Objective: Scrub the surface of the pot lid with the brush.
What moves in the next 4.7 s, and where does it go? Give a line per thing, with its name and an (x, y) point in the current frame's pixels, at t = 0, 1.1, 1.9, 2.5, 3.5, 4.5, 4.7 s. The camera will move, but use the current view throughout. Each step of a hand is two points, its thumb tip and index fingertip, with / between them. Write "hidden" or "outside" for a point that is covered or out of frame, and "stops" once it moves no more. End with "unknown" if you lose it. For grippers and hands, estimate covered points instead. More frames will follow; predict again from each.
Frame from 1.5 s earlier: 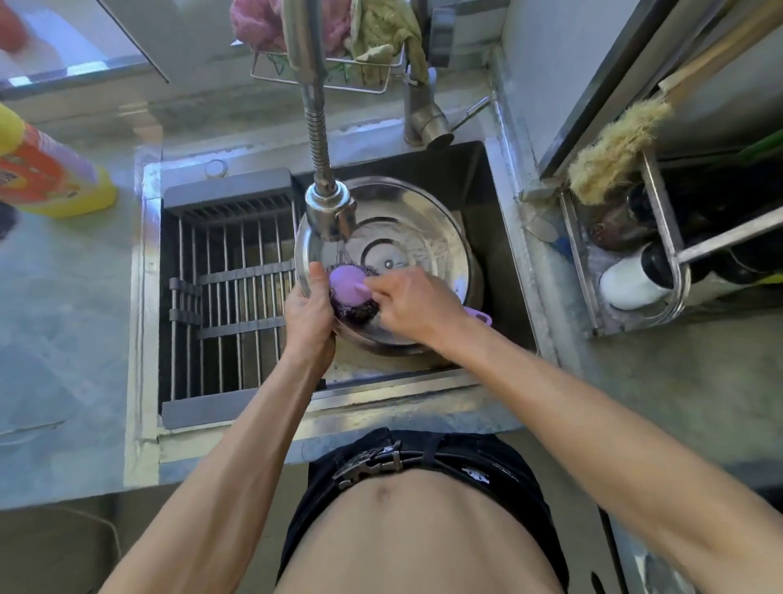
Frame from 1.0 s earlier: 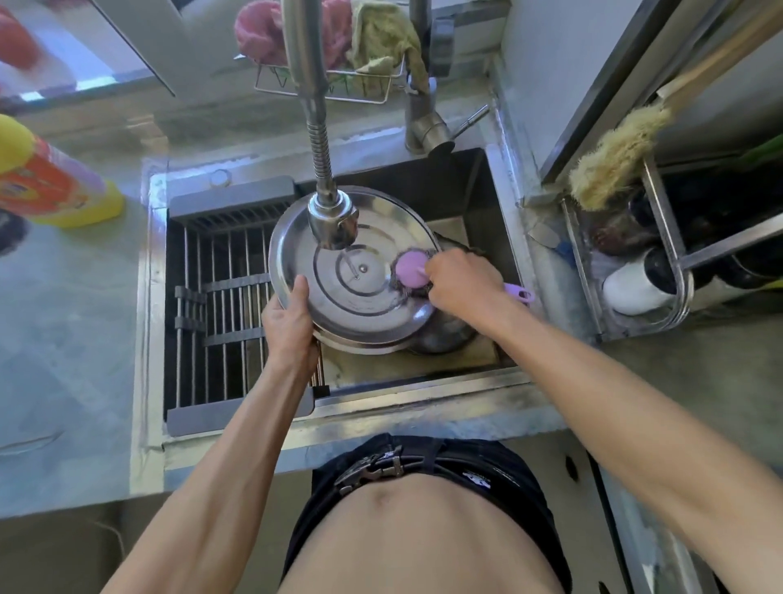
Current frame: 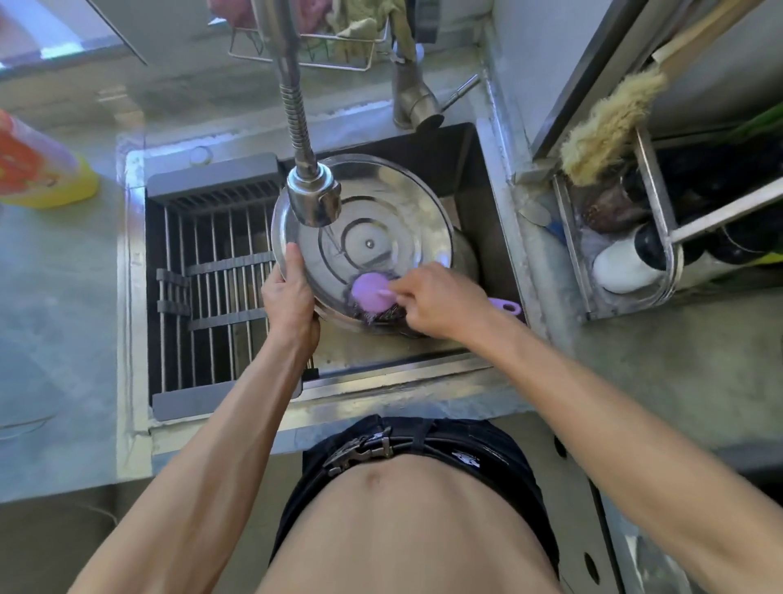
stainless steel pot lid with black knob: (365, 242) (376, 246) (303, 246) (332, 254) (319, 215) (355, 248) (354, 249)
purple-handled steel wool brush: (388, 293) (371, 198) (332, 224) (404, 193) (418, 260) (466, 274) (467, 268)
left hand: (298, 247)/(316, 251) (304, 247)/(322, 252) (328, 257)/(332, 266) (274, 263)/(281, 265) (319, 271)/(313, 251) (322, 286)/(330, 273) (300, 280)/(310, 274)
right hand: (398, 295)/(406, 306) (382, 203)/(375, 210) (349, 228)/(342, 229) (412, 196)/(418, 220) (430, 270)/(419, 264) (432, 272)/(448, 269) (437, 261)/(451, 265)

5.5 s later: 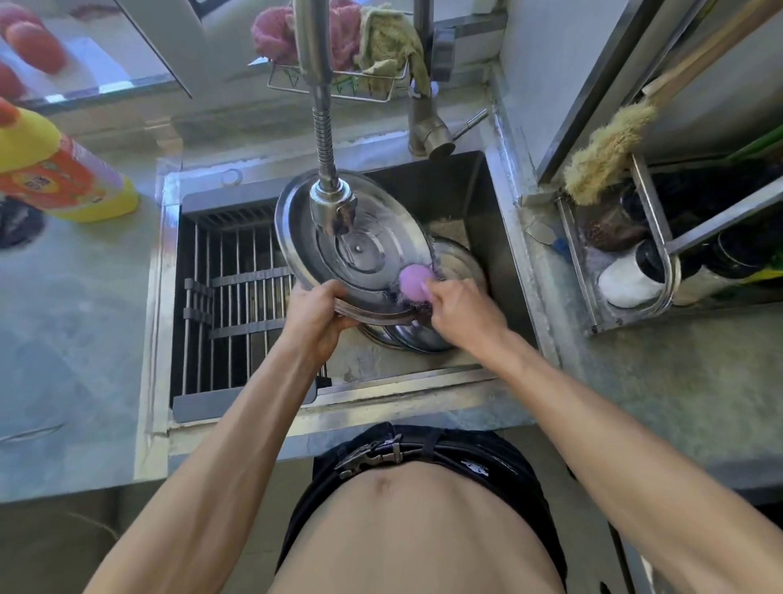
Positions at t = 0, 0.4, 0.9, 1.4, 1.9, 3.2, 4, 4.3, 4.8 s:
stainless steel pot lid with black knob: (356, 247) (365, 238) (355, 237) (342, 231) (337, 219) (309, 241) (347, 277) (357, 278) (387, 311)
purple-handled steel wool brush: (427, 289) (417, 297) (374, 295) (415, 285) (356, 274) (384, 271) (390, 239) (398, 231) (374, 267)
left hand: (347, 299)/(347, 272) (347, 294)/(347, 275) (335, 294)/(333, 276) (323, 277)/(323, 264) (308, 257)/(318, 252) (273, 264)/(282, 259) (309, 300)/(315, 291) (318, 309)/(326, 298) (348, 338)/(356, 325)
right hand: (435, 293)/(431, 298) (424, 300)/(418, 301) (381, 303)/(388, 318) (423, 292)/(415, 288) (370, 282)/(352, 269) (397, 291)/(388, 269) (406, 258)/(387, 229) (416, 249)/(396, 228) (392, 283)/(381, 275)

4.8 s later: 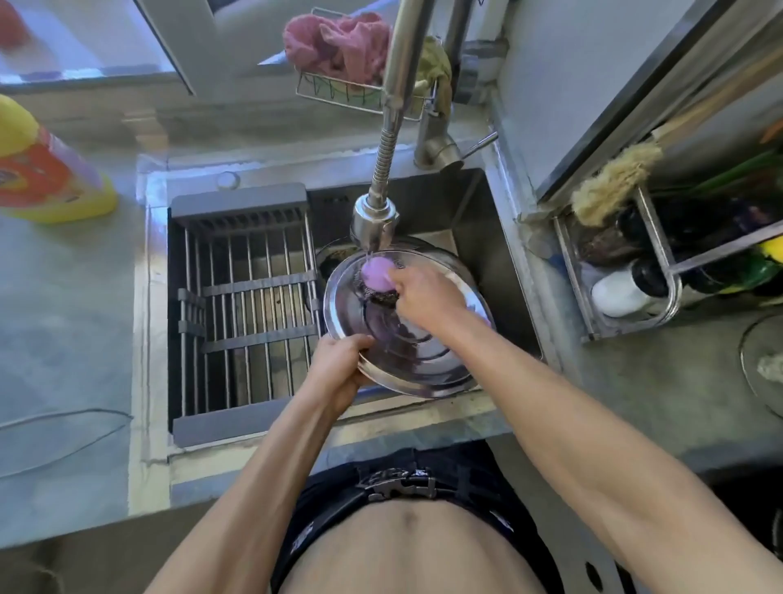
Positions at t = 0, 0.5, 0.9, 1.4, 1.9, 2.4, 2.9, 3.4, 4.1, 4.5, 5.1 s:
stainless steel pot lid with black knob: (409, 322) (400, 318) (411, 315) (403, 300) (382, 272) (394, 274) (388, 266) (381, 266) (387, 264) (365, 252) (402, 278)
purple-handled steel wool brush: (390, 278) (367, 283) (366, 271) (361, 276) (410, 322) (403, 248) (418, 254) (421, 247) (396, 290) (467, 263) (520, 287)
left hand: (371, 350)/(378, 337) (368, 349)/(373, 333) (378, 345)/(385, 330) (348, 297)/(370, 307) (347, 282)/(356, 286) (351, 292)/(360, 288) (346, 287)/(355, 283) (343, 293)/(348, 283) (351, 291)/(356, 280) (332, 275)/(340, 267) (356, 280)/(368, 285)
right hand: (409, 294)/(396, 286) (383, 300)/(365, 290) (383, 285)/(364, 270) (376, 288)/(359, 274) (423, 324)/(401, 314) (421, 265)/(400, 256) (439, 274)/(418, 266) (448, 266)/(431, 263) (418, 303)/(393, 289) (460, 275)/(468, 268) (475, 286)/(493, 294)

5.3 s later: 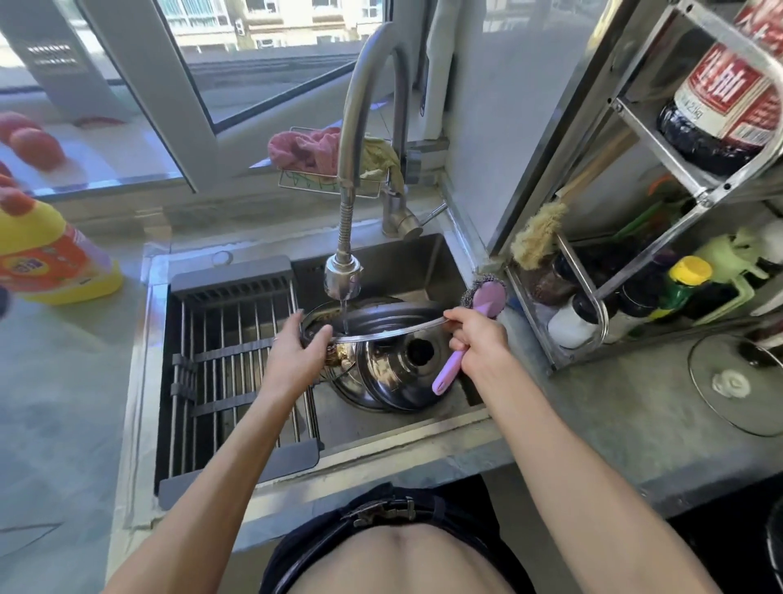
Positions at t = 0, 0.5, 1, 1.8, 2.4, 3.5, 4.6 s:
stainless steel pot lid with black knob: (377, 322) (412, 286) (400, 343) (368, 355) (371, 351) (364, 343) (373, 348)
purple-handled steel wool brush: (478, 315) (487, 262) (465, 294) (368, 300) (368, 298) (376, 278) (377, 292)
left hand: (330, 327)/(302, 311) (387, 291)/(383, 291) (352, 314)/(365, 323) (327, 349)/(328, 321) (334, 335)/(333, 311) (325, 328)/(329, 303) (341, 323)/(353, 314)
right hand: (446, 317)/(460, 324) (459, 257)/(458, 271) (461, 303)/(455, 322) (376, 297)/(366, 300) (381, 297)/(363, 293) (377, 282)/(379, 294) (377, 288)/(395, 308)

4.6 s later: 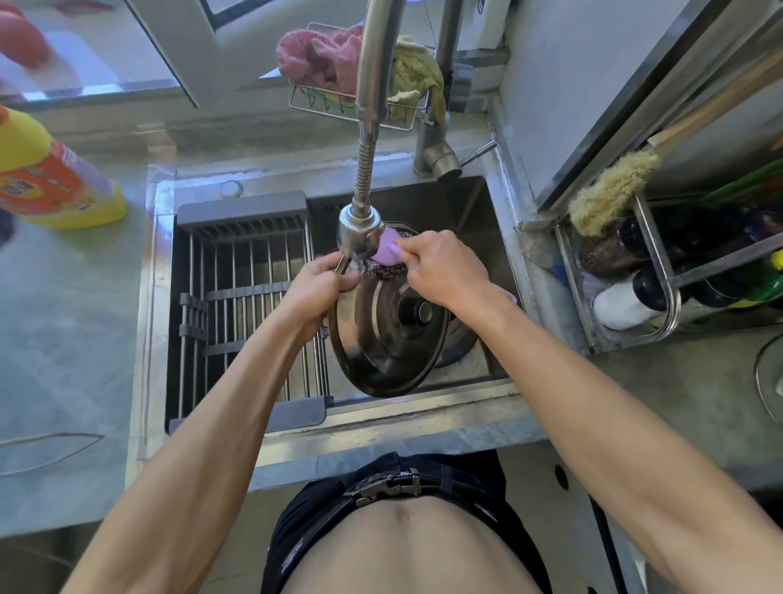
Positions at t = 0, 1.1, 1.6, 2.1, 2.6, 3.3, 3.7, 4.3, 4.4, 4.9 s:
stainless steel pot lid with black knob: (389, 314) (396, 314) (395, 309) (405, 310) stops
purple-handled steel wool brush: (399, 251) (387, 264) (373, 282) (384, 264) (374, 286) (384, 284) (387, 271) (378, 285) (379, 288) (397, 251)
left hand: (356, 281)/(370, 274) (356, 339)/(369, 301) (354, 332)/(356, 302) (355, 315)/(361, 276) (351, 312)/(354, 271) (352, 333)/(363, 303) (366, 326)/(376, 298) (360, 329)/(358, 300) (360, 332)/(356, 305) (355, 354)/(366, 318)
right hand: (400, 246)/(419, 272) (395, 262)/(395, 271) (391, 283)/(381, 279) (405, 267)/(393, 263) (391, 287)/(374, 276) (405, 283)/(389, 277) (406, 274)/(403, 277) (389, 287)/(395, 291) (388, 285)/(397, 292) (413, 258)/(417, 265)

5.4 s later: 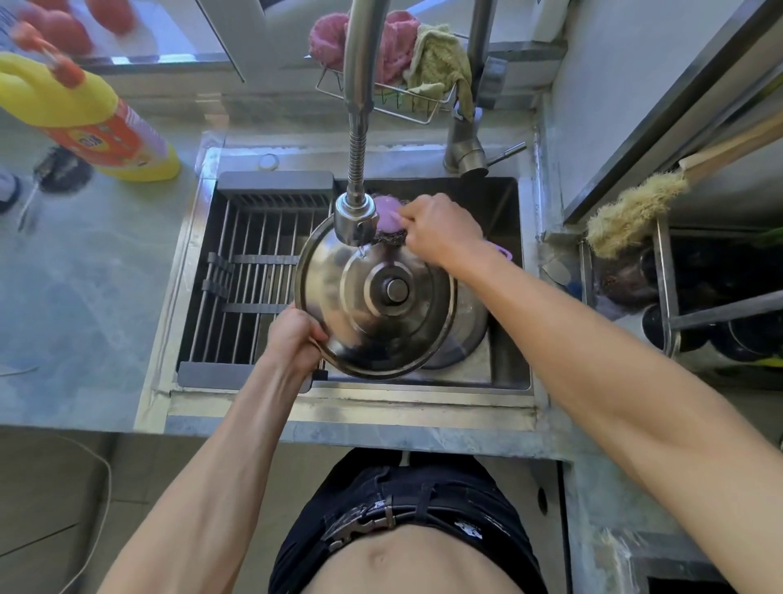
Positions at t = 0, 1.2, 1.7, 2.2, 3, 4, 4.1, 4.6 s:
stainless steel pot lid with black knob: (377, 291) (334, 267) (366, 288) (340, 277) (375, 283) (396, 279) (387, 279) (368, 269)
purple-handled steel wool brush: (399, 218) (403, 282) (386, 236) (386, 302) (449, 268) (496, 278) (494, 281) (454, 239)
left hand: (320, 346)/(315, 313) (311, 331)/(302, 304) (328, 338)/(333, 301) (321, 335)/(314, 312) (338, 288)/(329, 265) (333, 291)/(337, 283) (332, 282)/(336, 273) (326, 236)/(338, 242)
right hand: (403, 221)/(405, 229) (413, 288)/(410, 300) (401, 250)/(392, 249) (391, 304)/(395, 324) (454, 268)/(446, 260) (496, 275)/(495, 266) (495, 274)/(492, 269) (455, 234)/(478, 229)

